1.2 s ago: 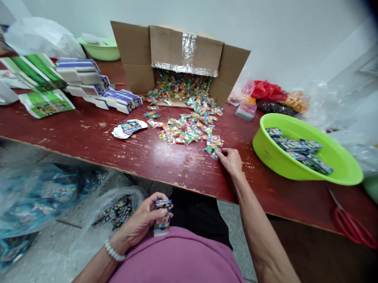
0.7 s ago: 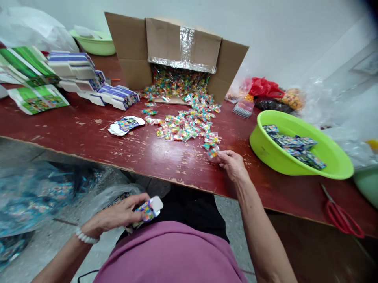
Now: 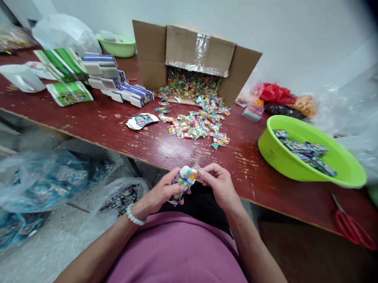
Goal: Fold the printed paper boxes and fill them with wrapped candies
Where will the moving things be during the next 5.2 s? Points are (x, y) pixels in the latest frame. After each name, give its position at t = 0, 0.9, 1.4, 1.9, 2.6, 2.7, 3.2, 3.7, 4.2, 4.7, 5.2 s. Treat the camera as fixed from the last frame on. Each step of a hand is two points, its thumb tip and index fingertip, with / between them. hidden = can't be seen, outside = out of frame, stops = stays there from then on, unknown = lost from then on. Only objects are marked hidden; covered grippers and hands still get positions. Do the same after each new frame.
dark printed paper box: (182, 186) (171, 192) (170, 193) (113, 193) hidden hidden hidden hidden hidden hidden hidden
stack of flat dark printed boxes: (142, 121) (142, 121) (142, 121) (142, 121) (144, 119) (144, 119) (143, 117) (152, 129) (156, 138) stops
dark printed paper box: hidden hidden hidden hidden hidden hidden hidden hidden (159, 137) (167, 140) (175, 185)
left hand: (188, 189)/(190, 180) (174, 167)/(186, 169) (175, 172)/(182, 174) (114, 175)/(117, 172) (147, 123)/(138, 117) (147, 124)/(139, 118) (151, 119)/(138, 115) (154, 134)/(149, 124) (156, 144)/(156, 131) (166, 151)/(164, 136) (180, 185)/(189, 186)
right hand: (198, 172)/(200, 176) (181, 179)/(177, 183) (177, 183)/(172, 184) (181, 176)/(181, 167) (186, 165)/(184, 165) (186, 165)/(184, 165) (187, 165)/(184, 165) (187, 165)/(184, 165) (187, 165)/(184, 165) (188, 158)/(189, 154) (183, 165)/(179, 163)

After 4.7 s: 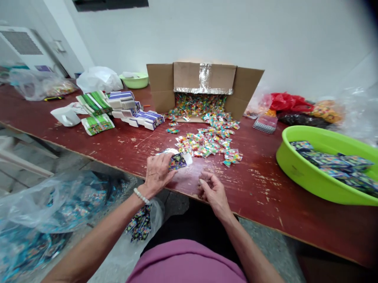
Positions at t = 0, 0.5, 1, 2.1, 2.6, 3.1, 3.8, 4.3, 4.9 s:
dark printed paper box: (178, 161) (188, 212) (188, 201) (192, 215) (191, 208) (194, 203) (197, 202) (196, 203) (202, 213)
left hand: (177, 172)/(175, 157) (193, 214)/(202, 213) (200, 206)/(198, 204) (194, 193)/(201, 198) (192, 185)/(204, 201) (195, 181)/(201, 211) (198, 180)/(209, 198) (198, 180)/(205, 205) (203, 197)/(205, 198)
right hand: (200, 179)/(201, 174) (195, 190)/(191, 187) (197, 194)/(195, 197) (202, 195)/(200, 197) (200, 192)/(199, 196) (200, 188)/(200, 191) (205, 187)/(202, 189) (203, 190)/(201, 195) (228, 159)/(228, 152)

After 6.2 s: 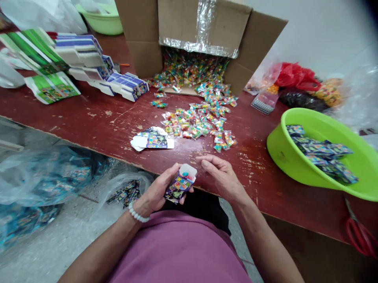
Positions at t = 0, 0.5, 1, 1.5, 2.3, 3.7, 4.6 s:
dark printed paper box: (180, 185) (178, 186) (174, 193) (172, 191) hidden hidden hidden
dark printed paper box: hidden hidden hidden (156, 142) (156, 142) (161, 174) (178, 178)
left hand: (183, 167)/(192, 174) (181, 169)/(188, 171) (178, 168)/(188, 172) (175, 167)/(187, 171) (123, 165)/(122, 157) (176, 185)/(174, 185) (179, 173)/(176, 164)
right hand: (200, 165)/(195, 164) (192, 173)/(187, 166) (184, 183)/(180, 183) (178, 179)/(177, 182) (173, 150)/(174, 142) (170, 167)/(168, 155) (184, 164)/(185, 165)

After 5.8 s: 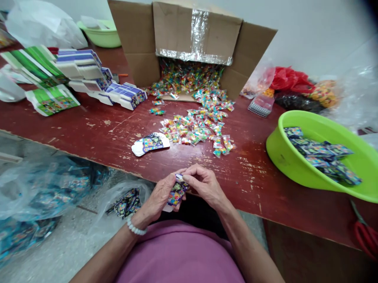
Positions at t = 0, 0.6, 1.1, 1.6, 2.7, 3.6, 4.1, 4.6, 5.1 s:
dark printed paper box: (177, 193) (172, 217) (159, 208) (181, 195) (175, 198) (172, 197) (163, 198) hidden hidden
colorful wrapped candy: hidden (224, 147) (220, 154) (191, 185) hidden hidden hidden hidden hidden
left hand: (176, 174)/(186, 174) (176, 210)/(175, 198) (162, 210)/(168, 206) (181, 200)/(190, 187) (179, 185)/(183, 182) (177, 177)/(182, 176) (169, 180)/(174, 176) (127, 187)/(124, 177) (151, 149)/(147, 138)
right hand: (183, 177)/(183, 181) (224, 154)/(222, 147) (227, 155)/(225, 156) (196, 181)/(194, 181) (181, 188)/(182, 186) (175, 186)/(174, 186) (167, 194)/(164, 188) (167, 146)/(169, 142) (167, 146)/(168, 143)

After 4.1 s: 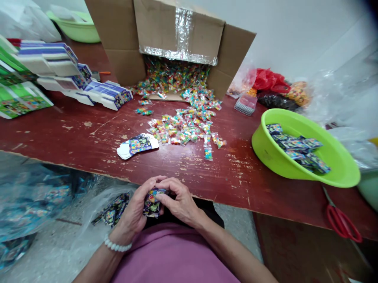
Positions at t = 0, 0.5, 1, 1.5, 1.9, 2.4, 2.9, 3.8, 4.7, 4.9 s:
dark printed paper box: (141, 145) (141, 145) (142, 145) (146, 161) (159, 195) (161, 193) (163, 195) (172, 184) (165, 199) (166, 201)
left hand: (160, 183)/(165, 179) (114, 193)/(111, 183) (141, 152)/(136, 140) (146, 162)/(144, 163) (165, 192)/(175, 187) (164, 189)/(174, 194) (171, 194)/(173, 199) (173, 184)/(162, 163) (166, 176)/(178, 189) (168, 175)/(181, 182)
right hand: (157, 198)/(155, 192) (157, 148)/(159, 143) (158, 148)/(159, 145) (165, 152)/(166, 153) (165, 165)/(165, 166) (169, 177)/(171, 164) (176, 189)/(173, 189) (179, 174)/(183, 161) (176, 180)/(174, 183) (175, 182)/(173, 182)

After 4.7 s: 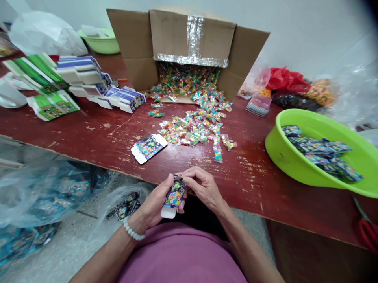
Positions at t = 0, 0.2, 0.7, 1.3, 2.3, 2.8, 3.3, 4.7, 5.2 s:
dark printed paper box: (174, 196) (175, 198) (179, 197) (181, 195) (172, 198) (173, 198) (172, 197) (143, 202) hidden
colorful wrapped candy: (218, 155) (218, 155) (218, 155) (218, 155) (180, 190) (179, 190) hidden hidden hidden
left hand: (175, 174)/(187, 187) (177, 173)/(189, 181) (181, 179)/(190, 179) (185, 183)/(185, 177) (179, 202)/(178, 195) (172, 181)/(183, 180) (175, 183)/(183, 178) (144, 189)/(151, 184) (152, 157)/(141, 145)
right hand: (184, 178)/(182, 181) (183, 180)/(181, 180) (184, 177)/(183, 180) (203, 161)/(201, 160) (184, 188)/(179, 188) (182, 188)/(184, 177) (181, 190)/(177, 180) (171, 194)/(170, 183) (178, 187)/(176, 185)

